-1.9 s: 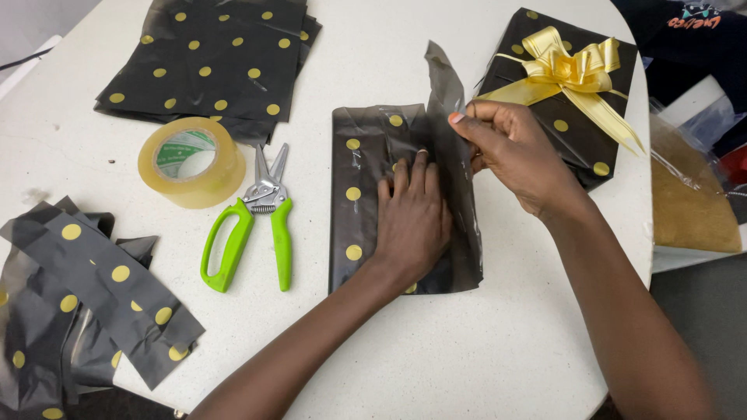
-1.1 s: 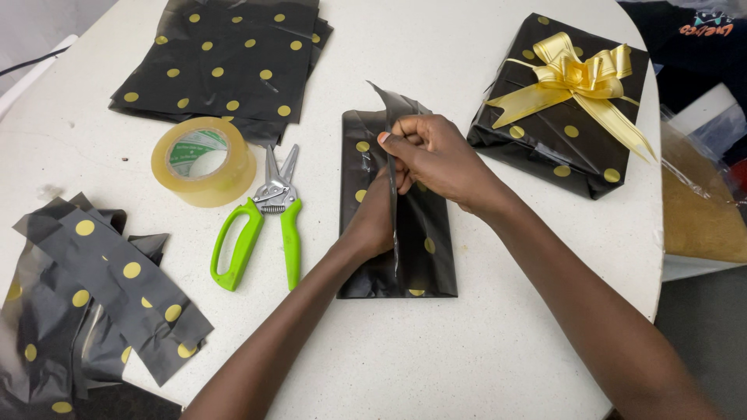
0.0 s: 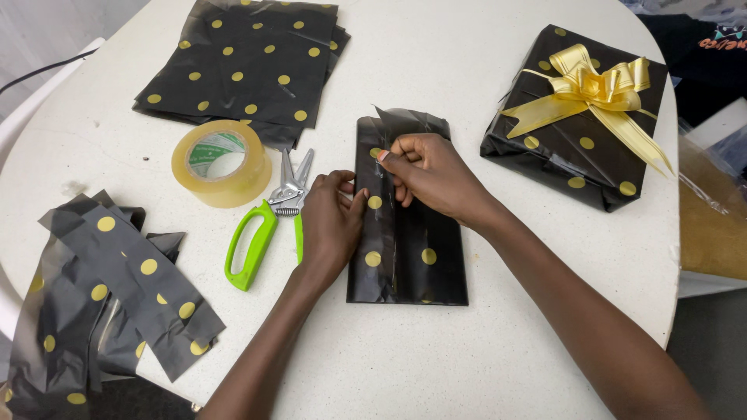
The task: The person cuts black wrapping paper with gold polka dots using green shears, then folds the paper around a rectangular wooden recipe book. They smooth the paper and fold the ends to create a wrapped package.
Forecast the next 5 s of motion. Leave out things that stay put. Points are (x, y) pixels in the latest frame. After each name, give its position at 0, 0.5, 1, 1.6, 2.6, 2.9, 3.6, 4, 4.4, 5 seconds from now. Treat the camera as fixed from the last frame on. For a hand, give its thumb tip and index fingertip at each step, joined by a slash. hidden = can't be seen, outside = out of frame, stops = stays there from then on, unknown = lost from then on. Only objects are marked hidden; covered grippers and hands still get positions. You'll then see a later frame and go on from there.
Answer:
book wrapped in black gold-dotted paper: (406, 210) (405, 210) (403, 211) (397, 211) (412, 235) (418, 234) (424, 237) (423, 241) stops
left hand: (364, 195)/(352, 179) (363, 193)/(352, 180) (361, 204)/(355, 216) (355, 204)/(349, 217) (380, 198)/(375, 200) (397, 186)/(385, 192) (388, 202)/(371, 208) (385, 201)/(369, 208) (384, 203)/(369, 210) (381, 202)/(370, 200)
right hand: (378, 153)/(391, 179) (361, 179)/(372, 195) (362, 183)/(376, 200) (350, 164)/(361, 165) (402, 189)/(408, 177) (422, 182)/(430, 175) (422, 184)/(430, 178) (429, 189)/(433, 180) (430, 182)/(437, 180) (428, 179)/(432, 179)

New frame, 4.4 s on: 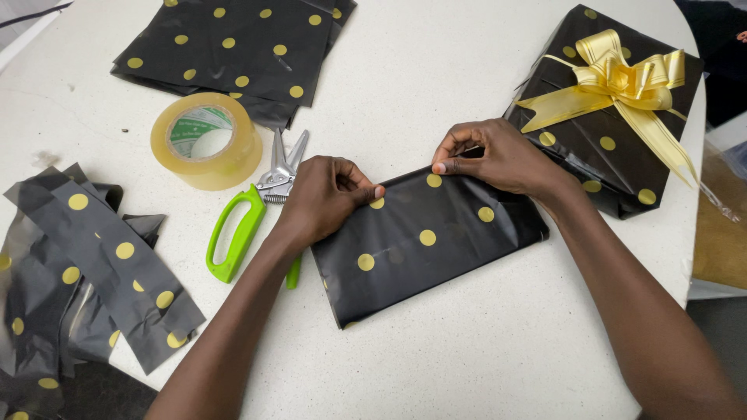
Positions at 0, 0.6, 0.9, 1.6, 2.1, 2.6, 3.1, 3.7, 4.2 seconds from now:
book wrapped in black gold-dotted paper: (421, 238) (421, 238) (419, 238) (424, 228) (423, 226) (420, 239) (417, 240) (417, 240) (430, 255)
left hand: (382, 193)/(366, 199) (379, 193)/(368, 190) (353, 190)/(351, 187) (445, 274)/(445, 234) (438, 262)/(435, 208) (415, 242)/(417, 191) (394, 240)/(375, 185) (377, 223)/(353, 195) (365, 222)/(353, 244)
right hand: (433, 173)/(441, 171) (432, 170)/(436, 170) (442, 167)/(442, 165) (417, 256)/(394, 210) (433, 237)/(438, 173) (444, 219)/(461, 160) (446, 218)/(477, 157) (476, 220)/(526, 167) (501, 287)/(533, 253)

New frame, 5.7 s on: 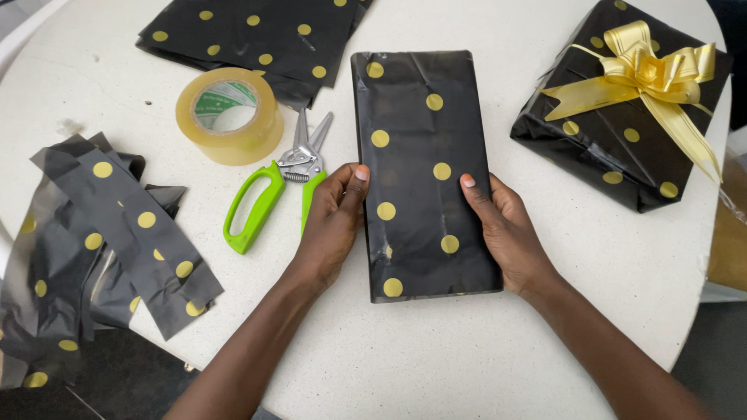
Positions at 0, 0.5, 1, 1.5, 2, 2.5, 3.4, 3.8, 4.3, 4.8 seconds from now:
book wrapped in black gold-dotted paper: (425, 177) (461, 152) (480, 141) (470, 148) (440, 188) (435, 204) (430, 223) (431, 230) (435, 227) (435, 224)
left hand: (364, 165)/(386, 190) (402, 189)/(416, 187) (420, 206)/(417, 225) (430, 204)/(421, 194) (396, 122)/(407, 160) (393, 141)/(396, 183) (381, 133)/(396, 151) (377, 133)/(392, 159) (381, 131)/(395, 156) (376, 130)/(388, 153)
right hand: (466, 179)/(445, 185) (506, 178)/(480, 173) (521, 164)/(494, 163) (515, 168)/(490, 160) (478, 197)/(461, 191) (476, 119)/(453, 140) (487, 123)/(465, 146) (483, 130)/(460, 154) (479, 132)/(465, 147) (474, 133)/(469, 146)

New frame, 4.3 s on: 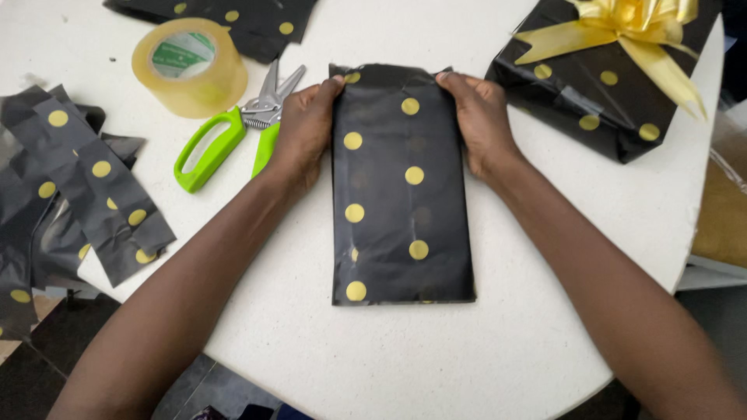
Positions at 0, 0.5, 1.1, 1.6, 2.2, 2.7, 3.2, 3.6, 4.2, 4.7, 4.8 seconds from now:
book wrapped in black gold-dotted paper: (399, 181) (400, 179) (402, 186) (400, 181) (405, 173) (406, 171) (397, 165) (402, 159) (399, 163) stops
left hand: (337, 75)/(355, 104) (334, 76)/(348, 102) (334, 78)/(344, 101) (332, 77)/(347, 99) (371, 124)/(371, 143) (363, 95)/(367, 121) (345, 80)/(359, 103) (352, 90)/(337, 92) (358, 175)/(339, 144) (343, 262)/(342, 213) (329, 260)/(337, 219)
right hand: (442, 77)/(428, 95) (438, 79)/(433, 94) (437, 80)/(433, 102) (434, 79)/(428, 97) (454, 72)/(437, 84) (465, 54)/(436, 90) (420, 70)/(410, 100) (441, 70)/(442, 98) (449, 166)/(461, 142) (454, 273)/(459, 215) (458, 271)/(459, 218)

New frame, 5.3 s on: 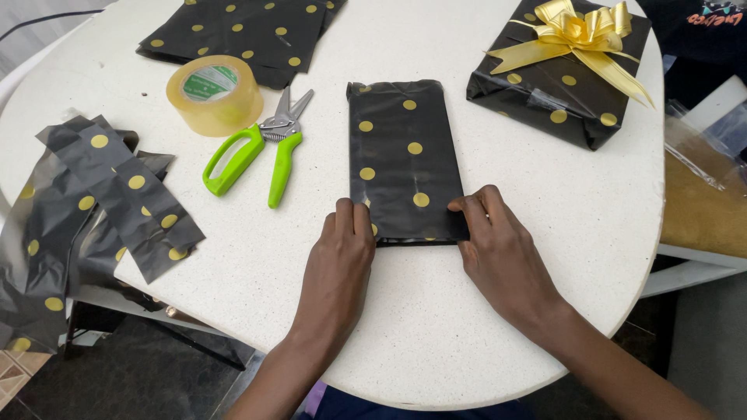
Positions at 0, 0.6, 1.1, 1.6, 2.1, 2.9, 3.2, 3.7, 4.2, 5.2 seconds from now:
left hand: (347, 245)/(356, 230) (362, 243)/(355, 221) (373, 249)/(350, 211) (367, 243)/(350, 208) (370, 244)/(363, 207) (368, 228)/(379, 202) (366, 229)/(376, 198) (380, 227)/(388, 200) (394, 235)/(384, 217) (383, 240)/(390, 209)
right hand: (467, 246)/(458, 205) (465, 250)/(466, 211) (458, 247)/(465, 205) (391, 235)/(375, 204) (400, 230)/(390, 199) (409, 230)/(402, 198) (413, 234)/(406, 196) (416, 237)/(416, 192) (422, 234)/(417, 202) (418, 232)/(413, 205)

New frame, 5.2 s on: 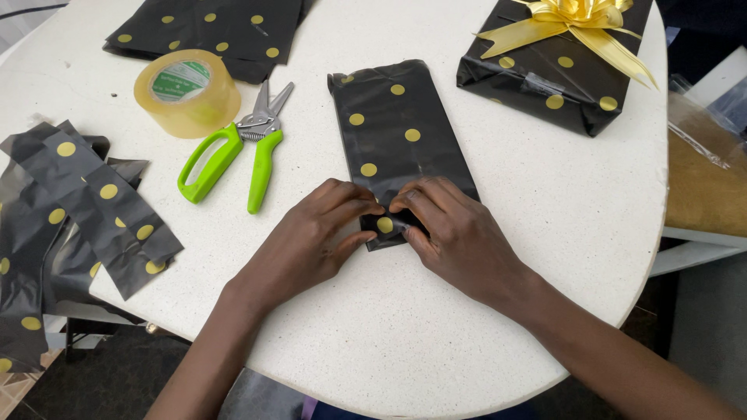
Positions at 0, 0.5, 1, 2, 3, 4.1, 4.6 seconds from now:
book wrapped in black gold-dotted paper: (402, 147) (401, 147) (401, 147) (398, 149) (402, 148) (397, 145) (386, 125)
left hand: (370, 244)/(376, 211) (380, 235)/(378, 209) (375, 234)/(380, 207) (382, 230)/(380, 207) (377, 233)/(379, 206) (375, 226)/(368, 204) (344, 191)/(345, 171)
right hand: (407, 233)/(401, 204) (407, 229)/(406, 200) (410, 234)/(399, 205) (385, 264)/(399, 239) (392, 239)/(402, 246) (453, 228)/(463, 171) (420, 201)/(423, 153)

